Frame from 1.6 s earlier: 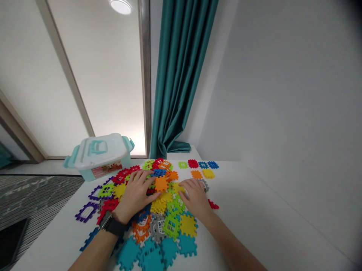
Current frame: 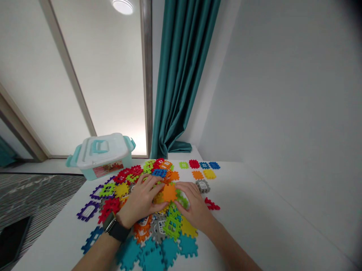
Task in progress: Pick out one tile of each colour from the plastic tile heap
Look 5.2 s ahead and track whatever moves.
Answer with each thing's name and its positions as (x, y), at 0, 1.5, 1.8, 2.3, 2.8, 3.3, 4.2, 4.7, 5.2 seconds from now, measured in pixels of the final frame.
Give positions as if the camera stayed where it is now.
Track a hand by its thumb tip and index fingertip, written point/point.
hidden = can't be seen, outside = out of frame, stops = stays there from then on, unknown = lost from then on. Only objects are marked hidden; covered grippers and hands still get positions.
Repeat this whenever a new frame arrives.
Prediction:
left hand: (166, 200)/(165, 188) (166, 201)/(167, 187) (165, 204)/(169, 188) (164, 202)/(171, 188) (166, 200)/(166, 185) (167, 200)/(167, 187) (167, 192)/(168, 197) (168, 194)/(167, 203) (169, 199)/(169, 194)
right hand: (178, 199)/(174, 189) (180, 201)/(175, 189) (182, 204)/(175, 190) (184, 197)/(180, 199) (181, 197)/(178, 199) (181, 201)/(175, 190) (184, 192)/(182, 196) (183, 190)/(183, 196) (183, 200)/(178, 201)

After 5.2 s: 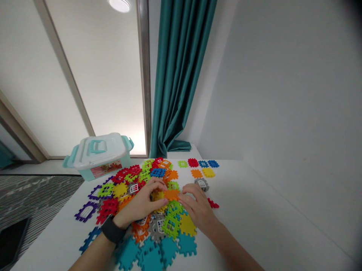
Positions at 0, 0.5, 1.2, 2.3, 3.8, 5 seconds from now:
solid orange square tile: (172, 195) (171, 193) (174, 193) (193, 170) (198, 172) (197, 173)
left hand: (168, 198)/(167, 194) (166, 201)/(166, 187) (169, 203)/(169, 188) (187, 173)/(189, 168) (192, 175)/(194, 171) (188, 177)/(189, 174)
right hand: (181, 199)/(176, 200) (179, 201)/(176, 196) (183, 201)/(178, 196) (218, 176)/(213, 171) (221, 178)/(215, 172) (215, 181)/(209, 175)

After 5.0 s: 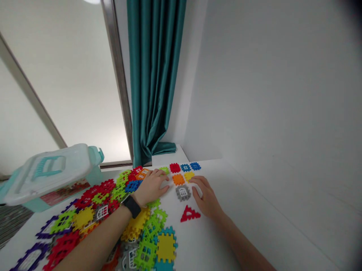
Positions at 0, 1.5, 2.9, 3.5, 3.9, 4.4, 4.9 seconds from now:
left hand: (168, 187)/(169, 183) (136, 215)/(143, 215) (139, 216)/(141, 198) (140, 219)/(141, 199) (135, 218)/(141, 199) (134, 215)/(140, 201) (137, 216)/(141, 210)
right hand: (194, 188)/(189, 183) (154, 208)/(155, 203) (158, 211)/(152, 199) (158, 212)/(153, 202) (159, 213)/(154, 202) (158, 213)/(153, 202) (157, 211)/(151, 212)

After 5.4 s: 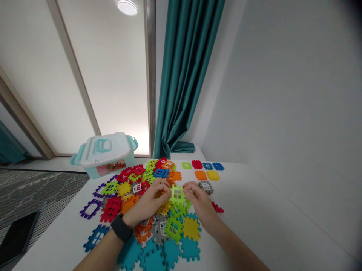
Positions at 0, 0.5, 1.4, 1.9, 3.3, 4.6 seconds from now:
lime green window tile: (178, 194) (177, 195) (176, 193) (176, 195) (186, 165) (187, 165)
left hand: (171, 192)/(170, 200) (171, 192)/(169, 199) (170, 201)/(170, 186) (171, 205)/(174, 187) (186, 170)/(184, 163) (185, 170)/(186, 165)
right hand: (184, 189)/(184, 196) (185, 190)/(184, 194) (180, 202)/(179, 184) (180, 205)/(179, 186) (216, 184)/(212, 175) (213, 187)/(208, 178)

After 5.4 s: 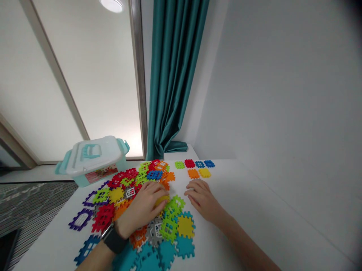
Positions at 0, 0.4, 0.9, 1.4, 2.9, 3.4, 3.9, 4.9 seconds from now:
solid yellow square tile: (185, 227) (185, 227) (184, 226) (187, 217) (160, 198) stops
left hand: (167, 202)/(171, 199) (167, 212)/(171, 211) (171, 218)/(174, 217) (173, 225)/(176, 210) (153, 209)/(154, 194) (153, 209)/(153, 195) (154, 210)/(154, 195) (149, 199)/(152, 198)
right hand: (191, 196)/(184, 198) (189, 207)/(183, 209) (189, 237)/(185, 229) (192, 228)/(185, 213) (168, 204)/(163, 193) (169, 204)/(165, 194) (169, 206)/(163, 191) (167, 209)/(166, 198)

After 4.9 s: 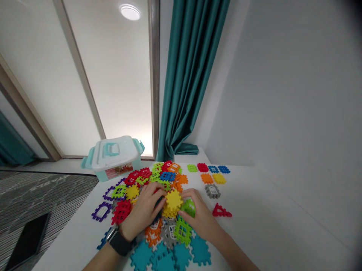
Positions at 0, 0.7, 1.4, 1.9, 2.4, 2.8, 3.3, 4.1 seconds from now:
solid yellow square tile: (174, 199) (172, 209) (172, 205) (173, 201) (173, 201) (176, 202) stops
left hand: (164, 199)/(167, 198) (163, 202)/(168, 201) (165, 204)/(168, 196) (168, 210)/(169, 195) (167, 210)/(169, 195) (168, 204)/(169, 205) (169, 200)/(170, 206) (170, 211)/(171, 196)
right hand: (181, 211)/(181, 200) (182, 210)/(176, 207) (182, 210)/(179, 211) (184, 207)/(180, 209) (184, 208)/(180, 208) (188, 202)/(186, 204) (187, 200)/(187, 204) (183, 212)/(180, 199)

